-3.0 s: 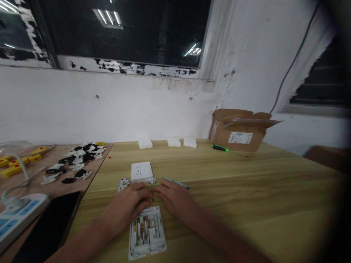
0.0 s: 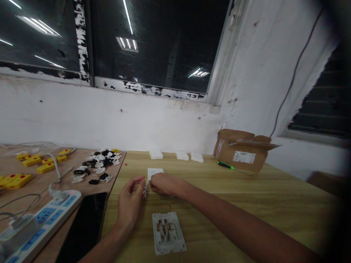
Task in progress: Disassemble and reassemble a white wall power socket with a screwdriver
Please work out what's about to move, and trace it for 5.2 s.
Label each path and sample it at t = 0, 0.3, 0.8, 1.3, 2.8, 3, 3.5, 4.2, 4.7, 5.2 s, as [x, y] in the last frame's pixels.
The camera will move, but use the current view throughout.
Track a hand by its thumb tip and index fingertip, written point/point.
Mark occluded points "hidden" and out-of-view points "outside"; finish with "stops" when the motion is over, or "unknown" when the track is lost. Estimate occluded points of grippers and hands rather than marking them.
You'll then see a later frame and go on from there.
small brass terminal: [144, 178] [144, 179] [144, 178] [145, 179] [162, 195] stops
left hand: [147, 180]/[145, 178] [146, 181]/[144, 178] [144, 179]/[143, 177] [147, 180]/[146, 178] [164, 197]/[161, 194] [163, 197]/[161, 195] [162, 196]/[160, 194] [161, 198]/[161, 194] [162, 196]/[161, 193] [162, 195]/[160, 192]
right hand: [154, 187]/[156, 188] [150, 191]/[150, 186] [155, 192]/[154, 189] [155, 185]/[155, 183] [164, 192]/[164, 193] [164, 192]/[164, 193] [164, 192]/[161, 192] [162, 194]/[162, 198] [163, 193]/[162, 199] [163, 195]/[162, 202]

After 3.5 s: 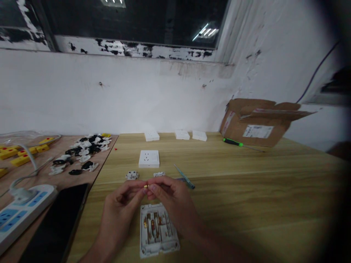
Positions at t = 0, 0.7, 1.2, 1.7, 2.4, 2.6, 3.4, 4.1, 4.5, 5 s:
left hand: [148, 189]/[147, 185] [147, 191]/[148, 185] [148, 189]/[149, 184] [147, 187]/[148, 182] [149, 190]/[151, 184] [148, 190]/[150, 186] [148, 193]/[152, 186] [149, 192]/[151, 186] [148, 192]/[155, 181] [149, 194]/[158, 186]
right hand: [150, 185]/[147, 184] [148, 186]/[149, 190] [150, 185]/[149, 191] [150, 187]/[149, 195] [150, 187]/[151, 198] [151, 187]/[152, 197] [152, 188]/[153, 198] [152, 189]/[151, 197] [149, 190]/[149, 198] [150, 187]/[149, 199]

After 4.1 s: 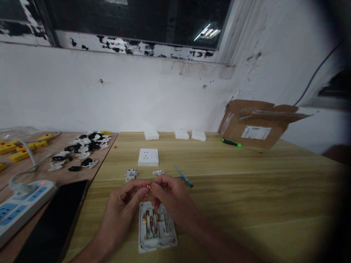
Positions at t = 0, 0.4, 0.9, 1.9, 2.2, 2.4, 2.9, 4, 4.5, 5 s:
left hand: [148, 189]/[151, 183] [147, 189]/[154, 178] [148, 191]/[157, 184] [150, 187]/[153, 184] [153, 187]/[152, 188] [153, 185]/[152, 189] [154, 186]/[154, 194] [145, 182]/[144, 187] [142, 182]/[143, 183] [143, 182]/[143, 184]
right hand: [152, 186]/[151, 194] [149, 187]/[148, 194] [149, 184]/[148, 196] [152, 182]/[149, 192] [151, 183]/[151, 193] [149, 184]/[151, 194] [148, 184]/[151, 193] [178, 189]/[175, 192] [148, 186]/[145, 188] [146, 188]/[145, 189]

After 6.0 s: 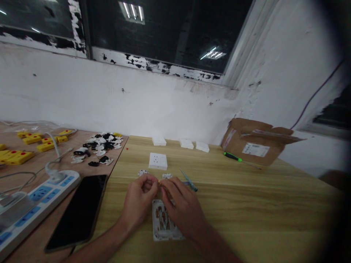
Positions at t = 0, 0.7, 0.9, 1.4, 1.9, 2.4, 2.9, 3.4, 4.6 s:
right hand: [164, 189]/[159, 184] [166, 190]/[160, 186] [165, 189]/[162, 191] [166, 190]/[165, 192] [167, 191]/[165, 191] [168, 191]/[164, 192] [166, 191]/[167, 197] [167, 192]/[164, 189] [166, 191]/[166, 195]

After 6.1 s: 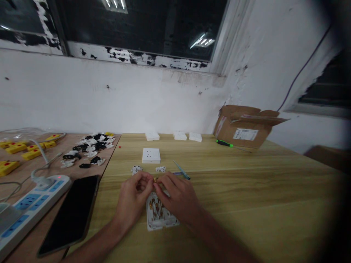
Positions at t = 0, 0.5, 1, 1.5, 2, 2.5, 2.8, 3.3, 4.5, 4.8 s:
left hand: [154, 180]/[153, 183] [155, 179]/[154, 182] [157, 182]/[157, 178] [154, 181]/[155, 178] [153, 181]/[155, 179] [153, 183]/[156, 180] [154, 183]/[156, 180] [156, 184]/[156, 181] [156, 187]/[157, 182] [160, 185]/[159, 180]
right hand: [158, 183]/[159, 186] [159, 183]/[152, 180] [161, 179]/[157, 178] [158, 180]/[155, 177] [160, 179]/[157, 176] [161, 180]/[159, 179] [161, 180]/[159, 179] [161, 181]/[160, 184] [161, 183]/[159, 187] [163, 183]/[160, 189]

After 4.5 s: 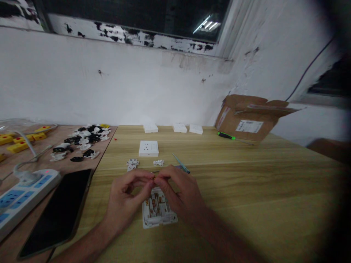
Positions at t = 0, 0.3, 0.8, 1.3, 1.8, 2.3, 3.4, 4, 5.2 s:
small brass terminal: [154, 178] [156, 177] [156, 177] [152, 173] [150, 172] [152, 174] [153, 172] [163, 177] hidden
left hand: [152, 182]/[153, 178] [156, 181]/[155, 176] [156, 180]/[156, 177] [152, 174]/[151, 170] [151, 174]/[151, 170] [153, 176]/[153, 175] [156, 176]/[154, 173] [162, 195]/[160, 178] [162, 225]/[165, 191]
right hand: [157, 179]/[155, 183] [159, 179]/[156, 185] [162, 174]/[158, 182] [162, 175]/[156, 184] [160, 179]/[152, 184] [163, 177]/[156, 179] [159, 172]/[155, 175] [168, 176]/[165, 178] [167, 195]/[164, 199]

